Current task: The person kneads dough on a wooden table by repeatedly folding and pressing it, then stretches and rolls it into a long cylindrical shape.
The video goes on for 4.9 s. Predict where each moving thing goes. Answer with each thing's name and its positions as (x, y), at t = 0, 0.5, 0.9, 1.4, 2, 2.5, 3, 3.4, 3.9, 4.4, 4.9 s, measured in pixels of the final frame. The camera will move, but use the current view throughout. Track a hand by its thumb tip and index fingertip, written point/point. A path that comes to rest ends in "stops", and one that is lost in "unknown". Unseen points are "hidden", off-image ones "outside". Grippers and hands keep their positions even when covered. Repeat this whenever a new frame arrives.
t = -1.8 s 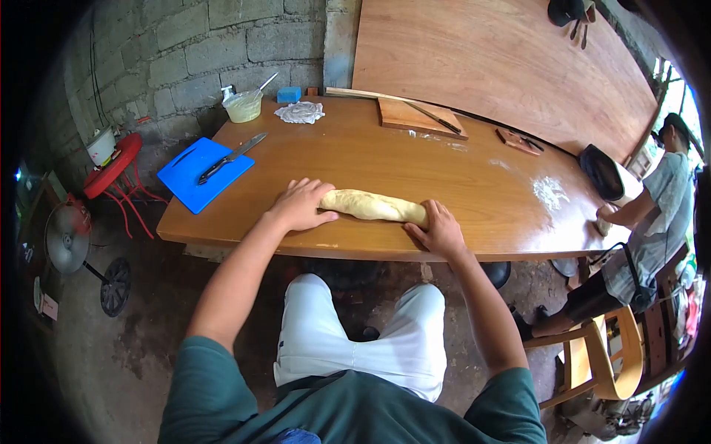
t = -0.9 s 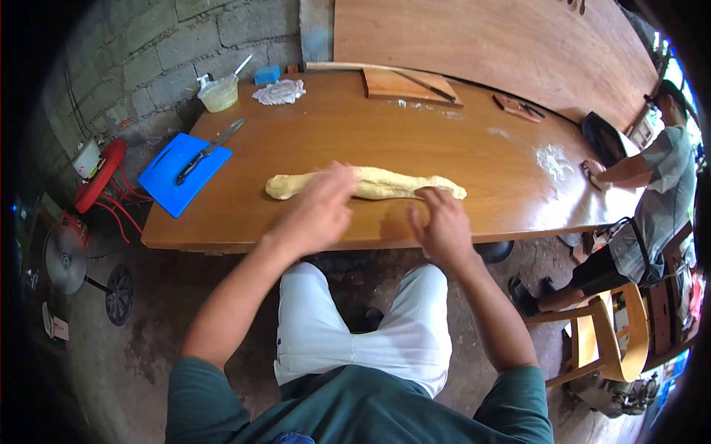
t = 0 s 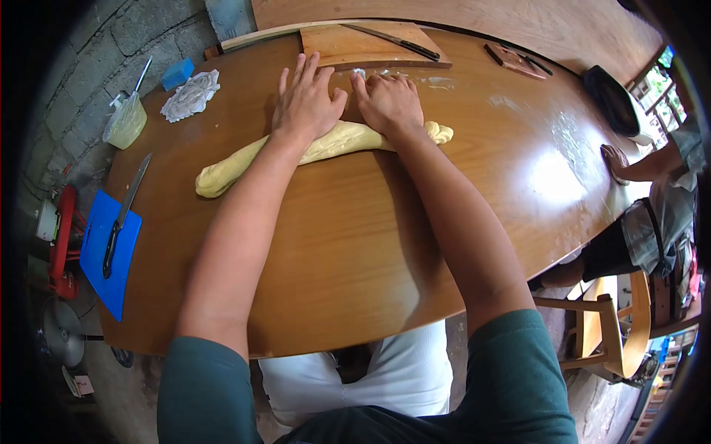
pale yellow dough: (331, 141) (328, 152) (324, 194) (308, 279) (311, 149) (312, 115) (310, 145) (298, 187) (300, 272) (303, 161) (308, 119)
left hand: (335, 90)/(328, 67) (326, 111)/(309, 92) (334, 199)/(311, 177) (277, 317)/(270, 268) (280, 106)/(262, 89) (284, 56)/(271, 46) (272, 119)/(253, 110) (262, 214)/(243, 198) (304, 315)/(300, 267) (287, 145)/(280, 115) (283, 77)/(278, 62)
right hand: (355, 79)/(373, 89) (370, 107)/(379, 111) (379, 192)/(399, 191) (296, 335)/(306, 276) (280, 119)/(318, 85) (294, 64)/(303, 57) (293, 114)/(316, 99) (286, 196)/(331, 181) (306, 327)/(303, 275) (274, 137)/(301, 112) (284, 67)/(297, 68)

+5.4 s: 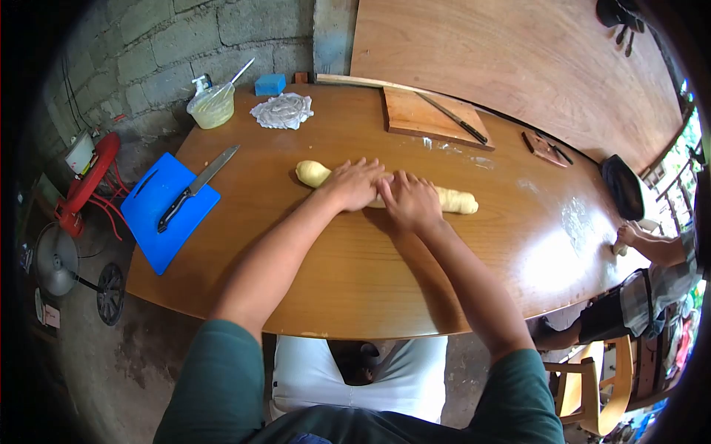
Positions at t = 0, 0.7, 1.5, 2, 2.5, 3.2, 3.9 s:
pale yellow dough: (387, 192) (408, 258) (385, 276) (385, 276) (385, 285) (384, 270) (386, 259)
left hand: (383, 187)/(383, 172) (345, 261)/(324, 241) (382, 269)/(370, 238) (376, 262)/(368, 229) (394, 228)/(393, 199) (394, 208)/(389, 185) (403, 222)/(392, 195)
right hand: (382, 183)/(400, 181) (463, 264)/(475, 241) (390, 275)/(414, 250) (391, 262)/(408, 241) (381, 238)/(389, 222) (393, 222)/(404, 218) (392, 207)/(402, 197)

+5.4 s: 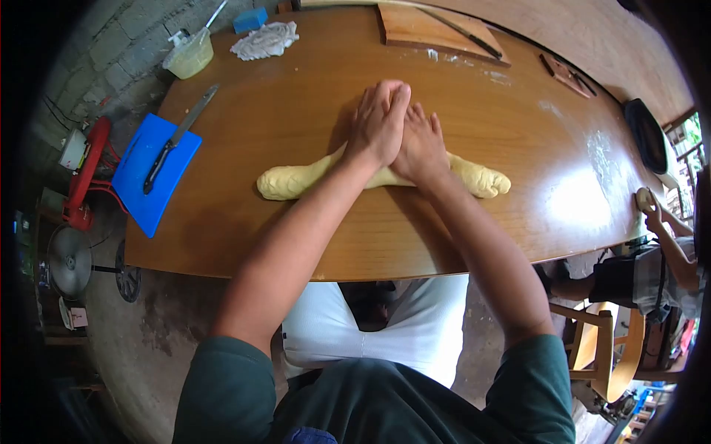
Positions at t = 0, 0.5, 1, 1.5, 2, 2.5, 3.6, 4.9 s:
pale yellow dough: (383, 172) (384, 192) (388, 203) (383, 171) (383, 184) (380, 194) (380, 188) (385, 165)
left hand: (402, 88)/(400, 88) (416, 137)/(408, 118) (349, 40)/(353, 58) (388, 106)/(380, 119) (392, 123)/(382, 124) (378, 123)/(371, 123) (386, 142)/(382, 134) (406, 103)/(394, 94)
right hand: (383, 135)/(396, 105) (377, 156)/(385, 125) (527, 15)/(501, 70) (393, 122)/(398, 115) (392, 125)/(400, 127) (386, 136)/(391, 133) (390, 136)/(398, 131) (372, 111)/(379, 103)

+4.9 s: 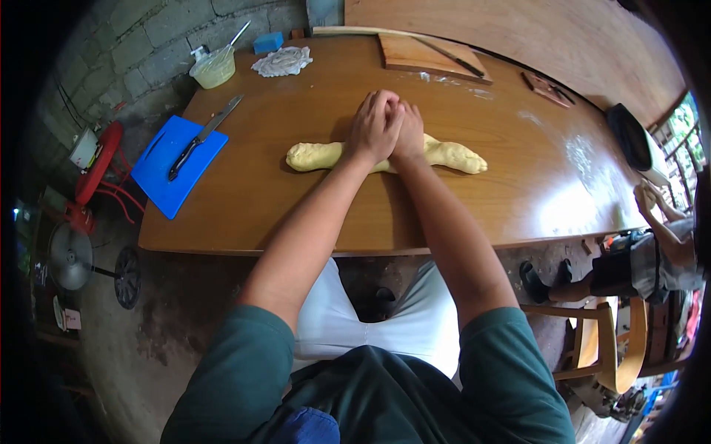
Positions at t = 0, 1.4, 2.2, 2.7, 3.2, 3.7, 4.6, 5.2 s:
pale yellow dough: (387, 155) (384, 193) (377, 203) (375, 201) (382, 200) (383, 201) (385, 199) (376, 200)
left hand: (402, 106)/(394, 101) (376, 169)/(373, 181) (348, 162)/(355, 189) (355, 166)/(358, 190) (382, 192)/(375, 189) (377, 184)/(377, 183) (395, 199)/(378, 171) (374, 188)/(371, 188)
right hand: (376, 117)/(381, 112) (415, 188)/(431, 192) (377, 187)/(388, 193) (370, 205)/(377, 193) (389, 183)/(385, 187) (387, 185)/(386, 185) (394, 181)/(391, 184) (379, 193)/(390, 185)

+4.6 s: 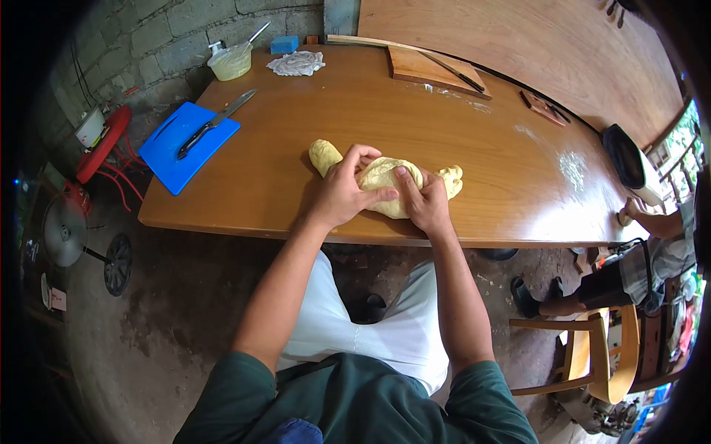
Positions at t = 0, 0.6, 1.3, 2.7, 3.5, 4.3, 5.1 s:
left hand: (398, 182)/(383, 159) (378, 174)/(375, 177) (377, 166)/(370, 171) (373, 158)/(368, 178) (375, 171)/(377, 178) (373, 171)/(372, 171) (361, 146)/(340, 161)
right hand: (397, 170)/(393, 175) (383, 180)/(393, 175) (377, 182)/(387, 170) (377, 185)/(393, 169) (379, 187)/(391, 176) (394, 168)/(393, 178) (428, 189)/(445, 184)

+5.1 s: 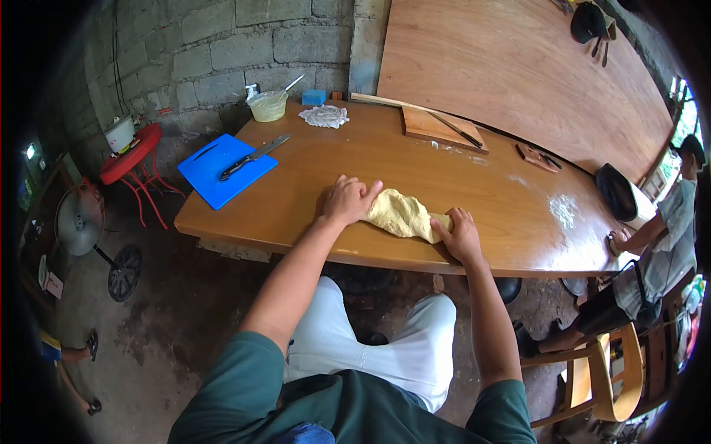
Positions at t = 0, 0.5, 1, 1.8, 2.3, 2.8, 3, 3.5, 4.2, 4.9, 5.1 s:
pale yellow dough: (400, 214) (402, 181) (383, 216) (387, 191) (393, 195) (392, 200) (394, 202) (392, 206) (394, 192) (395, 194) (395, 198)
left hand: (381, 186)/(362, 199) (286, 128)/(272, 149) (338, 200)/(335, 181) (400, 171)/(389, 165) (396, 185)/(382, 177) (397, 207)/(382, 192) (393, 215)/(382, 198) (385, 213)/(385, 197) (399, 186)/(394, 168) (398, 184)/(387, 173) (396, 201)/(384, 189)
right hand: (431, 223)/(445, 220) (523, 178)/(526, 189) (460, 213)/(467, 203) (409, 169)/(413, 174) (404, 181)/(409, 180) (405, 200)/(414, 203) (403, 204)/(414, 205) (404, 199)/(418, 211) (395, 131)/(409, 146) (403, 177)/(408, 185) (401, 194)/(414, 202)

